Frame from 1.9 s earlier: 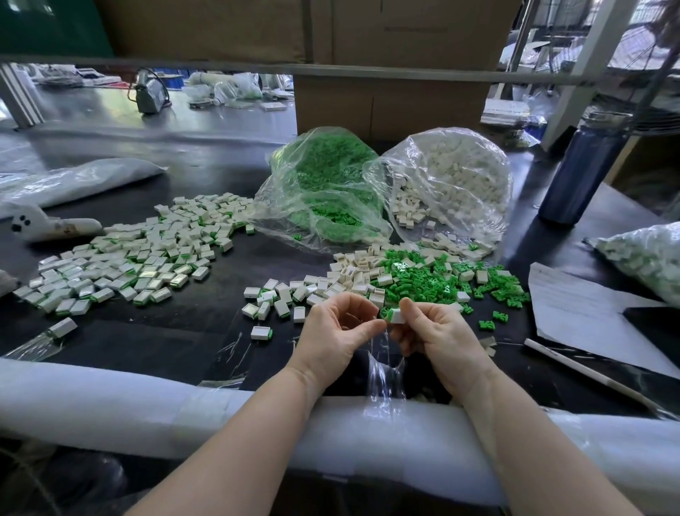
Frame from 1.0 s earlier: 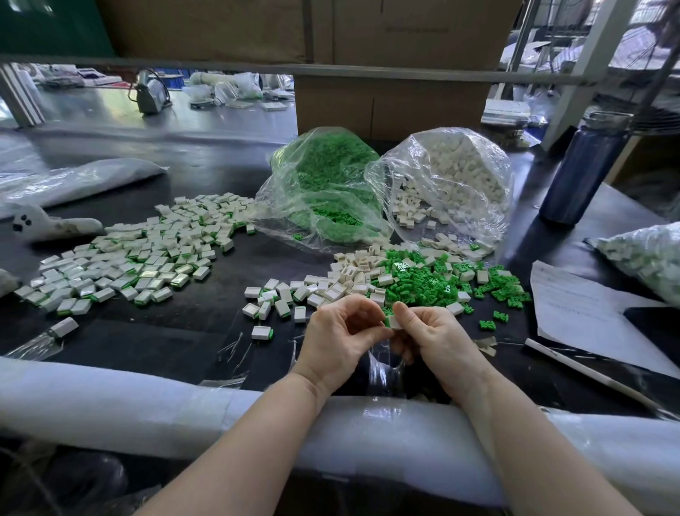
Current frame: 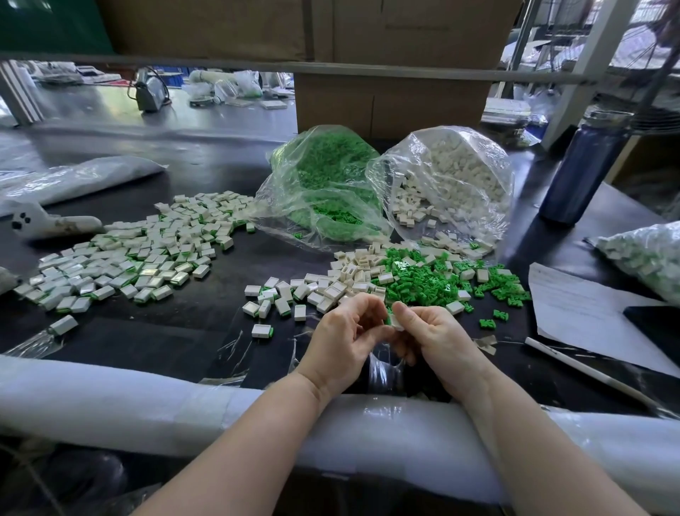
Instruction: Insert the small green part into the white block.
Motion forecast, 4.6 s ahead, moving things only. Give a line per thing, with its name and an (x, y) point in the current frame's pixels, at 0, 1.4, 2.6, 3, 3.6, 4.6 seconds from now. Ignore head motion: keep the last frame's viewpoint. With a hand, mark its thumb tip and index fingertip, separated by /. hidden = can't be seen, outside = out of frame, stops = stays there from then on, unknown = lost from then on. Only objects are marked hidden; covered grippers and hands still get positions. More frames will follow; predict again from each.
white block with green insert: (394, 323) (386, 327) (386, 328) (386, 328) (393, 320) (392, 358)
left hand: (393, 327)/(389, 317) (377, 327)/(374, 333) (377, 325)/(377, 331) (374, 326)/(376, 332) (393, 329)/(399, 306) (374, 321)/(375, 305)
right hand: (391, 301)/(389, 341) (382, 310)/(388, 339) (381, 313)/(387, 339) (381, 313)/(387, 340) (392, 302)/(390, 339) (410, 315)/(412, 310)

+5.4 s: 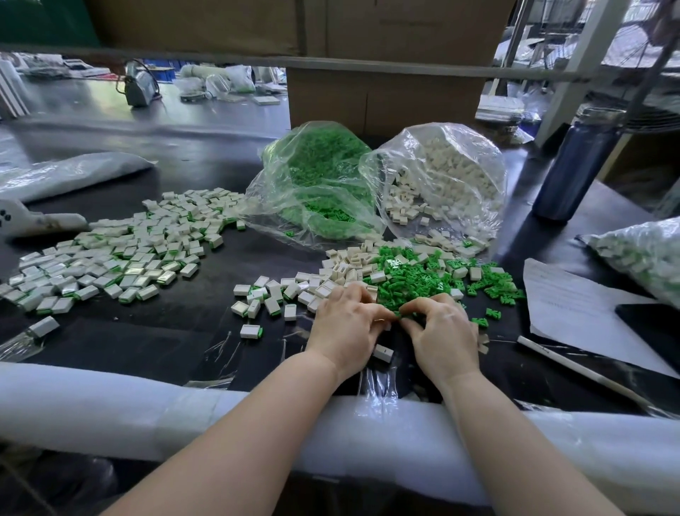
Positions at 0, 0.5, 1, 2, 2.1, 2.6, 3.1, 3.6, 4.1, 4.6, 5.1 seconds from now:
small green part: (397, 314) (378, 329) (388, 310) (382, 313) (382, 314) (383, 319) (383, 319) (382, 315) (380, 314) (383, 314) (381, 325)
left hand: (390, 313)/(398, 304) (372, 311)/(371, 299) (376, 318)/(379, 304) (381, 320)/(382, 307) (381, 320)/(379, 310) (379, 324)/(385, 320) (380, 327)/(386, 322) (377, 313)/(382, 322) (379, 317)/(384, 321) (379, 314)/(380, 310) (378, 323)/(381, 323)
right hand: (401, 312)/(399, 305) (377, 335)/(380, 332) (389, 315)/(390, 310) (384, 316)/(384, 314) (381, 318)/(383, 317) (381, 324)/(383, 316) (380, 328)/(384, 320) (381, 316)/(379, 321) (380, 316)/(380, 319) (380, 316)/(380, 317) (379, 324)/(382, 329)

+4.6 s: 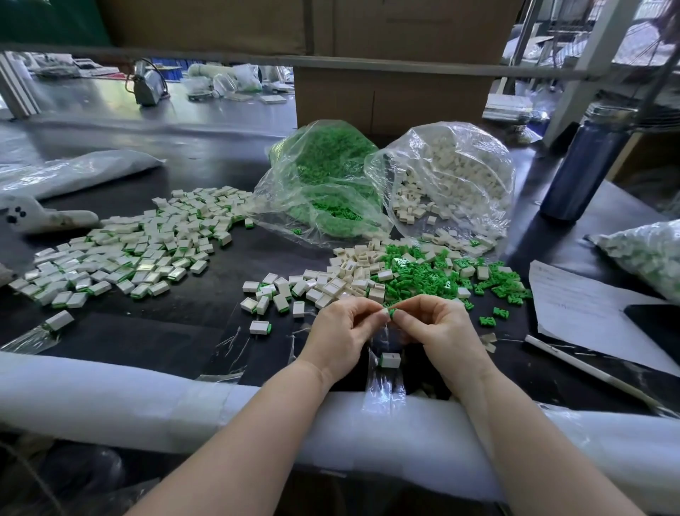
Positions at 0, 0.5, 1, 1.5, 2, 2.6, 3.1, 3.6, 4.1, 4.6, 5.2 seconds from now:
white block: (385, 314) (383, 325) (383, 328) (385, 319) (377, 319) (383, 323) (384, 326) (384, 326) (381, 316) (313, 312) (240, 307)
small green part: (391, 312) (388, 322) (389, 324) (389, 314) (383, 316) hidden hidden hidden (386, 313) (317, 314) (241, 316)
left hand: (386, 312)/(388, 308) (386, 321)/(389, 321) (387, 325)/(390, 324) (390, 318)/(396, 313) (382, 321)/(391, 317) (398, 326)/(402, 320) (396, 332)/(402, 326) (396, 331)/(401, 324) (390, 315)/(388, 314) (326, 287)/(331, 275) (313, 298)/(302, 279)
right hand: (388, 313)/(388, 315) (386, 321)/(389, 327) (386, 324)/(389, 331) (385, 316)/(391, 320) (383, 314)/(387, 318) (384, 317)/(370, 323) (384, 320)/(373, 324) (384, 317)/(376, 326) (386, 315)/(391, 313) (397, 305)/(401, 309) (406, 309)/(398, 307)

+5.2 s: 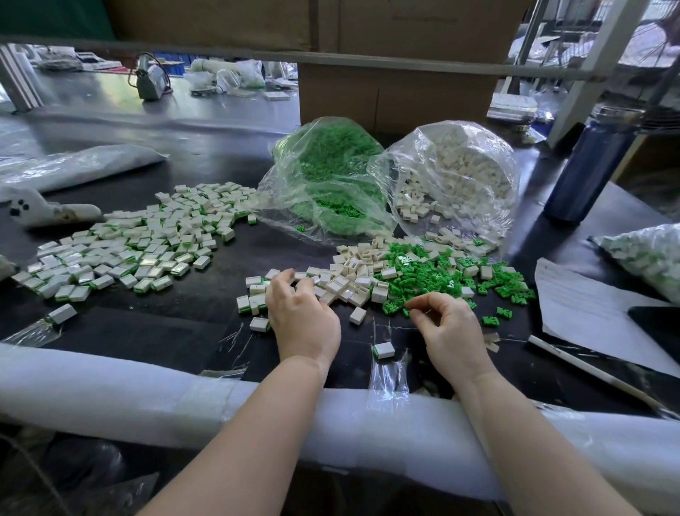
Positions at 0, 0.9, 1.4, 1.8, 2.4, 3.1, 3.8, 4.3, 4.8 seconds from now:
white block: hidden (345, 310) (376, 316) (385, 319) (384, 320) (390, 319) (384, 323) stops
small green part: (407, 312) (404, 320) (406, 310) (397, 307) (393, 318) (396, 313) (389, 316) (393, 314) hidden
left hand: (316, 295)/(306, 276) (348, 302)/(336, 299) (382, 316)/(380, 309) (389, 319)/(390, 317) (385, 316)/(390, 308) (390, 318)/(394, 308) (389, 321)/(392, 318) (392, 314)/(396, 310) (391, 323)/(400, 312)
right hand: (409, 307)/(401, 306) (405, 314)/(399, 304) (404, 309)/(395, 304) (394, 313)/(396, 306) (392, 318)/(390, 313) (394, 314)/(395, 309) (385, 318)/(387, 316) (393, 302)/(373, 303) (383, 313)/(373, 314)

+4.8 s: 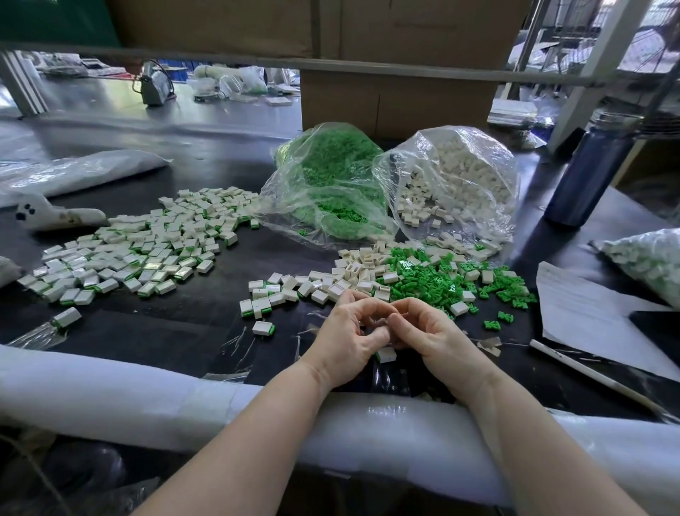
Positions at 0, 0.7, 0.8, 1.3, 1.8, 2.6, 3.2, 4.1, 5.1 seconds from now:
white block: (387, 322) hidden hidden hidden hidden hidden (386, 320) hidden (299, 301)
left hand: (393, 327)/(402, 316) (394, 333)/(404, 324) (393, 334)/(404, 325) (393, 335)/(405, 328) (395, 335)/(404, 329) (400, 338)/(406, 333) (394, 318)/(393, 315) (319, 300)/(307, 279) (372, 324)/(375, 311)
right hand: (385, 317)/(375, 318) (385, 320)/(373, 327) (385, 320)/(374, 327) (385, 320)/(373, 328) (386, 320)/(374, 329) (388, 319)/(376, 330) (391, 316)/(392, 314) (413, 310)/(411, 312) (398, 316)/(391, 300)

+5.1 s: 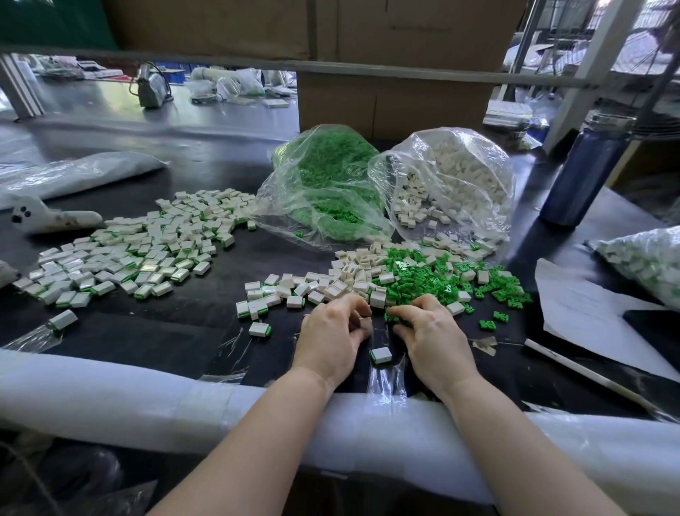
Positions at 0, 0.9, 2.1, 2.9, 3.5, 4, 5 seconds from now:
white block: (363, 319) (368, 326) (377, 326) (382, 330) (379, 328) (381, 332) (383, 341)
small green part: (390, 317) (392, 323) (394, 313) (389, 319) (385, 325) (385, 327) (388, 337)
left hand: (368, 325)/(372, 312) (371, 328)/(377, 320) (384, 328)/(382, 323) (387, 333)/(386, 325) (385, 331)/(386, 323) (383, 328)/(391, 324) (386, 340)/(394, 338)
right hand: (394, 316)/(387, 301) (392, 316)/(388, 308) (391, 316)/(394, 308) (388, 324)/(393, 319) (385, 328)/(388, 325) (383, 332)/(385, 332) (386, 344)/(393, 329)

